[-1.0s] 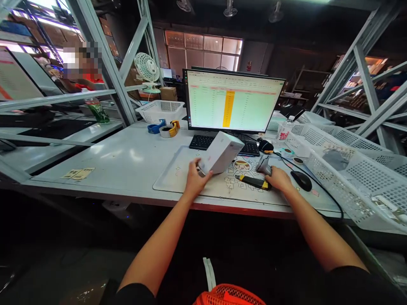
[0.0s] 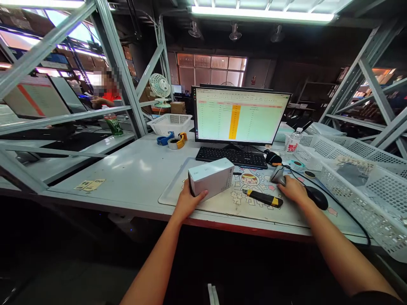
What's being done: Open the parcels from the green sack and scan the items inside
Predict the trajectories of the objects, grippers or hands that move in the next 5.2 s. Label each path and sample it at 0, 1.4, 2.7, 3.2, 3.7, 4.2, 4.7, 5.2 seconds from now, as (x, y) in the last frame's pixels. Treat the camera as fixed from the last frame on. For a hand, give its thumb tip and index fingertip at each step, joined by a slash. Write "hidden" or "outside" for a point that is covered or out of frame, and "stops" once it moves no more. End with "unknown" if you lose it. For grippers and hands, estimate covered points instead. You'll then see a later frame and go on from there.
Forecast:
white product box: (211, 178) (249, 171) hidden hidden hidden hidden hidden hidden
grey barcode scanner: (279, 177) hidden hidden hidden hidden (267, 195) (282, 178) (282, 170)
brown cardboard parcel: outside outside outside outside outside (78, 253) (214, 197) (215, 202)
left hand: (206, 190)/(194, 177) (208, 190)/(202, 177) (106, 289)/(102, 295) outside outside outside (197, 220)/(212, 206) (196, 226)/(211, 216)
right hand: (278, 183)/(284, 180) (267, 183)/(274, 165) (147, 234)/(132, 213) unknown

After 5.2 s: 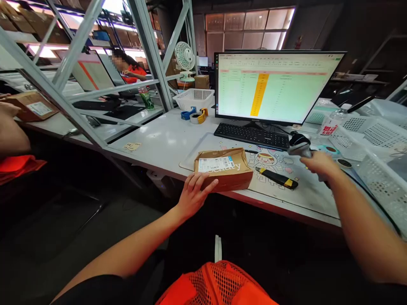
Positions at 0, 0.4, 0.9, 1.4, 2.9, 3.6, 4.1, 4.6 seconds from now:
grey barcode scanner: (302, 150) (264, 131) (290, 150) (289, 163) stops
yellow and black utility knife: (277, 178) (277, 178) (277, 178) (277, 178) (265, 164) (241, 160) (264, 154) (245, 147)
brown cardboard parcel: (223, 169) (223, 169) (218, 150) (206, 149) (206, 145) (214, 154) (214, 149) (206, 151)
left hand: (206, 187)/(218, 180) (206, 188)/(218, 179) (203, 168)/(208, 143) (205, 160)/(179, 147) (202, 160)/(201, 133) (216, 162)/(224, 146) (205, 161)/(188, 137) (197, 163)/(192, 149)
right hand: (298, 159)/(303, 162) (270, 142)/(285, 142) (290, 160)/(295, 160) (279, 143)/(281, 138) (263, 167)/(260, 163) (239, 159)/(234, 151) (255, 139)/(257, 136) (228, 133)/(236, 143)

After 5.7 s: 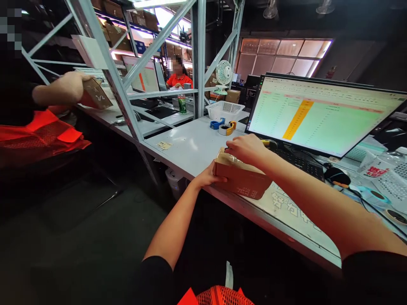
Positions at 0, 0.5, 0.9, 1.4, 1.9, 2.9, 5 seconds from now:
yellow and black utility knife: (262, 144) (296, 154) (298, 197) (327, 215) stops
brown cardboard parcel: (243, 175) (244, 176) (251, 178) (245, 175) (245, 177) (244, 179) (228, 140)
left hand: (227, 181)/(226, 161) (226, 183)/(226, 159) (249, 182)/(243, 152) (258, 178)/(252, 167) (261, 178)/(250, 171) (252, 178)/(246, 163) unknown
right hand: (225, 151)/(230, 150) (258, 162)/(262, 164) (290, 193)/(291, 199) (254, 159)/(250, 155) (252, 160)/(251, 161) (244, 150)/(244, 157) (264, 132)/(248, 127)

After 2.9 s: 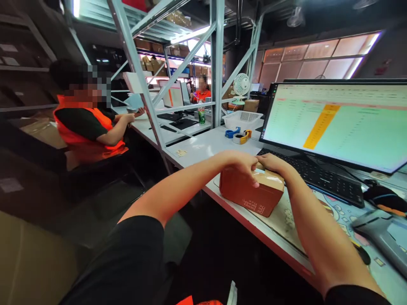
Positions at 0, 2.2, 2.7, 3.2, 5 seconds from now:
brown cardboard parcel: (252, 189) (234, 147) (239, 163) (248, 159) hidden
right hand: (254, 158)/(255, 166) (270, 139)/(257, 134) (256, 150)/(249, 142) (266, 149)/(262, 137) unknown

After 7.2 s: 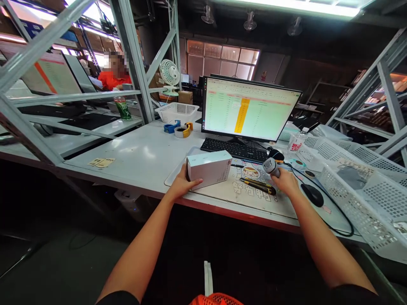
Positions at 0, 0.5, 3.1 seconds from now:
grey barcode scanner: (272, 168) (284, 176) (284, 176)
left hand: (202, 179)/(191, 161) (201, 179)/(191, 163) (201, 275)/(199, 262)
right hand: (272, 177)/(275, 174) (252, 158)/(257, 154) unknown

